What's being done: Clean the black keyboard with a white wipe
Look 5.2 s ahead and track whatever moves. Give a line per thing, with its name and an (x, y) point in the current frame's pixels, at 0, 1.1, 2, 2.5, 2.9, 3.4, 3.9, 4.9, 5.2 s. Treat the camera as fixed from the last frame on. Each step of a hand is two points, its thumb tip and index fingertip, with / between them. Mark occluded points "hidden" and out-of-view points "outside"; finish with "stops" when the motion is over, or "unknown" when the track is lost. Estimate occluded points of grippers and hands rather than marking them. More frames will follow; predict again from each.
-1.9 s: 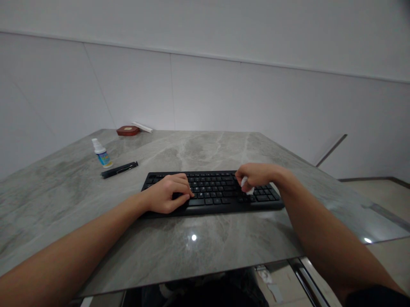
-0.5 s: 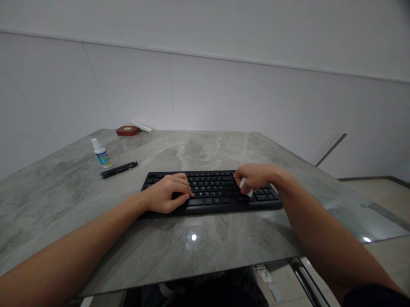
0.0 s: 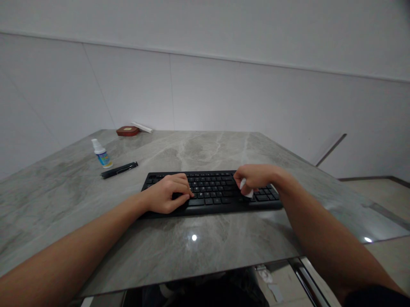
crumpled white wipe: (247, 188) (250, 187) (254, 187) (260, 185) (260, 185) (269, 184) (275, 183) (273, 180) (272, 182)
right hand: (247, 194)/(244, 191) (251, 193)/(247, 189) (257, 193)/(252, 190) (261, 191)/(257, 187) (261, 190)/(257, 187) (267, 191)/(263, 186) (272, 191)/(269, 185) (272, 187)/(270, 181) (269, 189)/(267, 183)

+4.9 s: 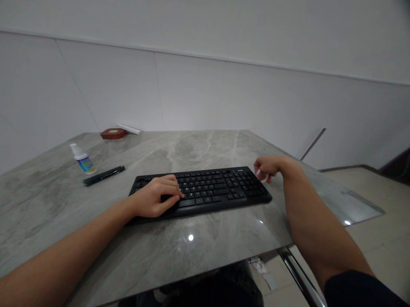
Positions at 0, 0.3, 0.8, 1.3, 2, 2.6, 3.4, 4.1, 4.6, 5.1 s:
crumpled white wipe: (261, 176) (260, 177) (259, 176) (260, 183) (243, 185) (246, 184) (253, 181) (244, 183) (247, 183) (248, 183)
right hand: (260, 182)/(259, 177) (258, 184)/(256, 179) (256, 181)/(254, 177) (262, 187)/(255, 184) (245, 190)/(240, 187) (248, 188)/(244, 185) (255, 186)/(249, 183) (246, 189)/(241, 185) (249, 188)/(244, 185) (250, 187)/(244, 184)

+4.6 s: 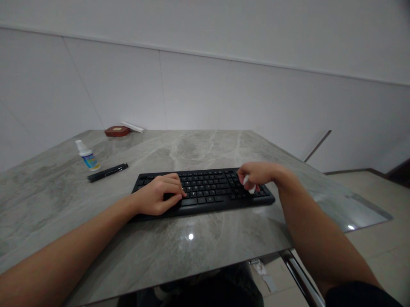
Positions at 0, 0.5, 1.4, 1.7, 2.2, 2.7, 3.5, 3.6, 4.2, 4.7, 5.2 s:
crumpled white wipe: (249, 184) (250, 184) (247, 184) (264, 182) (255, 183) (254, 183) (239, 188) (240, 188) (220, 188) (202, 189) (205, 189)
right hand: (251, 189)/(246, 186) (252, 188)/(246, 185) (248, 188)/(242, 186) (266, 183)/(259, 181) (256, 187)/(250, 184) (256, 187)/(249, 184) (239, 193)/(235, 189) (238, 193)/(234, 189) (217, 195)/(215, 192) (199, 194)/(195, 192) (205, 194)/(198, 193)

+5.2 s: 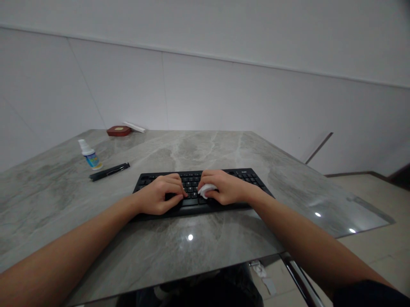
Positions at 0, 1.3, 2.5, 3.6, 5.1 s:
crumpled white wipe: (206, 189) (206, 189) (216, 184) (221, 184) (250, 184)
right hand: (206, 195)/(199, 194) (206, 193)/(200, 196) (215, 190)/(209, 192) (222, 193)/(219, 191) (253, 191)/(248, 188)

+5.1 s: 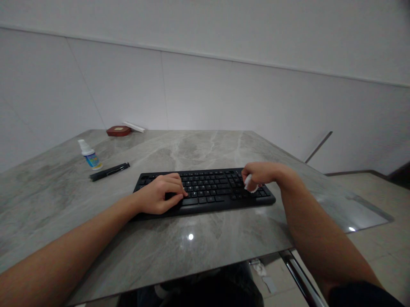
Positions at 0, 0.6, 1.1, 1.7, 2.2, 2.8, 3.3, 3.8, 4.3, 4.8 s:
crumpled white wipe: (250, 183) (265, 179) (260, 182) (251, 183) (238, 183) (220, 186) (212, 187) (193, 189) (149, 195) (139, 197)
left hand: (184, 195)/(187, 202) (184, 195)/(187, 202) (184, 195)/(187, 202) (184, 195)/(187, 202) (184, 196)/(187, 202) (184, 195)/(187, 202) (162, 170)/(163, 167) (155, 165)/(156, 168) (141, 159)/(141, 161) (143, 152)/(142, 160)
right hand: (253, 190)/(248, 187) (271, 186)/(263, 183) (263, 187)/(257, 185) (252, 189)/(247, 187) (241, 192)/(236, 190) (219, 195)/(216, 194) (208, 196)/(206, 194) (187, 197)/(187, 197) (141, 202)/(141, 202) (143, 203)/(133, 206)

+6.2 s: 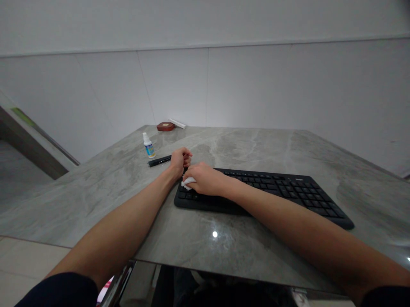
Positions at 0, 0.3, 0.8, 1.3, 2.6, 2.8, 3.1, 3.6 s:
crumpled white wipe: (188, 182) (192, 179) (187, 183) (200, 179) (207, 185) (206, 181) (208, 181) (215, 188)
left hand: (187, 145)/(190, 151) (187, 145)/(190, 149) (187, 145)/(191, 149) (188, 146)/(190, 150) (189, 153)/(186, 156) stops
right hand: (187, 183)/(184, 187) (192, 181)/(189, 184) (189, 184)/(183, 186) (201, 184)/(195, 185) (207, 191)/(201, 191) (208, 184)/(201, 185) (212, 185)/(205, 186) (215, 192)/(208, 192)

